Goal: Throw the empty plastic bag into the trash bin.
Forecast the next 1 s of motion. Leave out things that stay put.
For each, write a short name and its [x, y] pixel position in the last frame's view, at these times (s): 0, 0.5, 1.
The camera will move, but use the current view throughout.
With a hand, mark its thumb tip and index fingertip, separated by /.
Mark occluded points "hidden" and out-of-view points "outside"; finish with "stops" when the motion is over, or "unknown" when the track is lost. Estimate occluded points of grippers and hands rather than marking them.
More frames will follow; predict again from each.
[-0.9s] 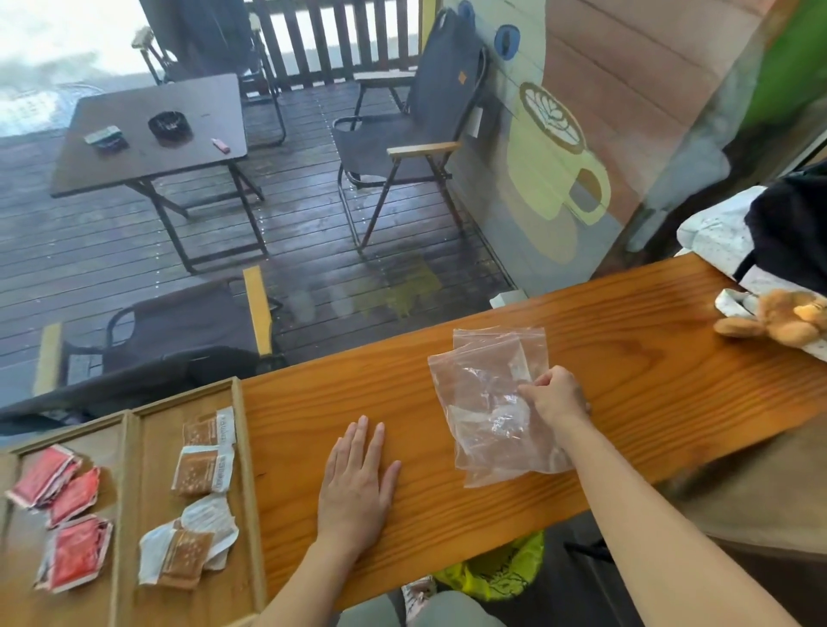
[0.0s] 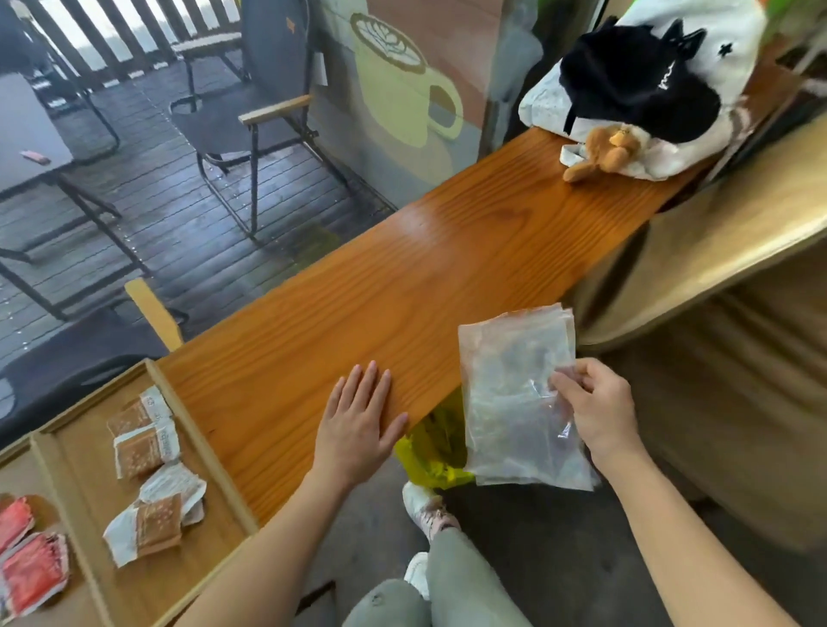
clear plastic bags: [521, 399] [531, 461] [476, 431]
left hand: [408, 412]/[386, 370] [427, 418]/[413, 382] [432, 416]/[421, 372]
right hand: [550, 370]/[550, 379] [559, 437]/[559, 449] [495, 418]/[495, 426]

